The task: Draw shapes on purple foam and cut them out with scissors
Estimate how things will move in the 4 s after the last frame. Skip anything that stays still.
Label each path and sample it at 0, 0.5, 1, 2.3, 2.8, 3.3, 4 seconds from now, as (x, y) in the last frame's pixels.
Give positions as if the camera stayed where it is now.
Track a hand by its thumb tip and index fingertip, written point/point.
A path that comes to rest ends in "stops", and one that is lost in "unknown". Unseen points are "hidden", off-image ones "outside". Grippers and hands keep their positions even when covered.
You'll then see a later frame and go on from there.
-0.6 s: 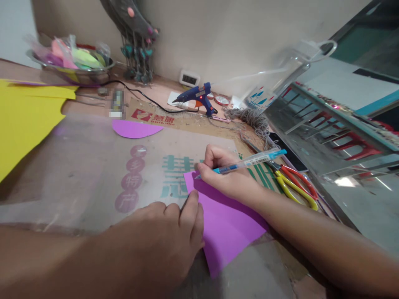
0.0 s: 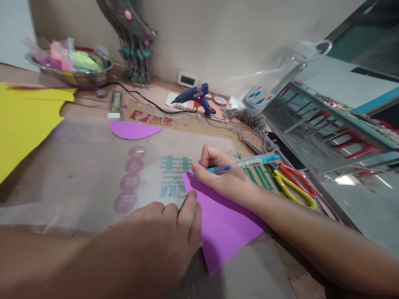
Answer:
blue and clear pen: (237, 166) (239, 165) (244, 163) (234, 160) (255, 160) (250, 154) (241, 145)
left hand: (181, 237)/(196, 212) (181, 237)/(197, 212) (181, 238)/(197, 215) (177, 232)/(193, 209) (181, 233)/(193, 214) (192, 232)/(194, 207) (182, 224)/(194, 207)
right hand: (192, 164)/(208, 170) (199, 164)/(212, 168) (200, 159)/(207, 154) (194, 163)/(209, 169) (205, 149)/(204, 159) unknown

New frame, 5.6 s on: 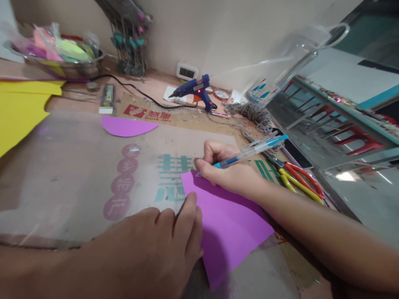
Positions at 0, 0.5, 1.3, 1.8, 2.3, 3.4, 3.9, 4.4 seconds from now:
blue and clear pen: (243, 156) (246, 157) (245, 154) (240, 157) (240, 159) (244, 143) (240, 138) (236, 133)
left hand: (181, 240)/(197, 219) (182, 239)/(197, 218) (181, 242)/(196, 221) (182, 243)/(197, 219) (179, 245)/(197, 219) (189, 210)/(188, 188) unknown
right hand: (194, 161)/(211, 167) (198, 160)/(213, 165) (199, 163)/(215, 169) (192, 163)/(209, 169) (191, 164)/(209, 171) (199, 143)/(215, 151) unknown

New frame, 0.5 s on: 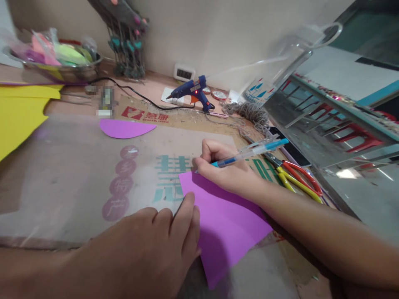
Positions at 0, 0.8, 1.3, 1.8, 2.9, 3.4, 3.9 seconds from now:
blue and clear pen: (242, 156) (241, 153) (236, 156) (236, 158) (240, 143) (236, 137) (232, 132)
left hand: (180, 239)/(195, 217) (180, 242)/(194, 221) (180, 242)/(195, 219) (178, 245)/(195, 219) (187, 210)/(186, 187) unknown
right hand: (195, 160)/(210, 165) (196, 163)/(212, 168) (189, 163)/(206, 169) (189, 164)/(206, 170) (196, 144)/(212, 151) unknown

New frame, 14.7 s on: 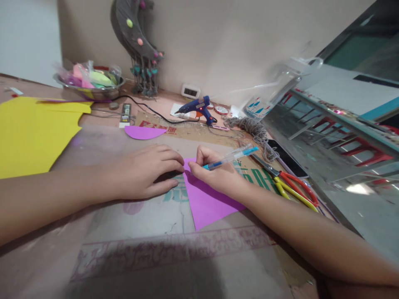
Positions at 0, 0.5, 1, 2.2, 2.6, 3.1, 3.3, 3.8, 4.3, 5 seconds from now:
blue and clear pen: (226, 161) (227, 160) (233, 158) (231, 158) (236, 158) (226, 162) (226, 163) (222, 165) (225, 160) (230, 164)
right hand: (188, 164)/(202, 168) (193, 163)/(205, 166) (196, 161)/(209, 165) (197, 166)/(209, 168) (195, 161)/(209, 166) (191, 165)/(203, 169) (189, 165)/(202, 169) (183, 168)/(199, 172) (190, 166)/(203, 170) (193, 168)/(206, 173)

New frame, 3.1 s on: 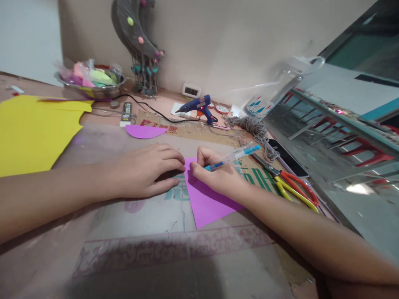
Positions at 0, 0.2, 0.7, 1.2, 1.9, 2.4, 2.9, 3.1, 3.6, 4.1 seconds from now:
right hand: (192, 164)/(204, 168) (190, 163)/(203, 168) (184, 167)/(199, 170) (191, 164)/(204, 169) (193, 167)/(207, 172) (189, 169)/(204, 174) (193, 168)/(207, 172) unknown

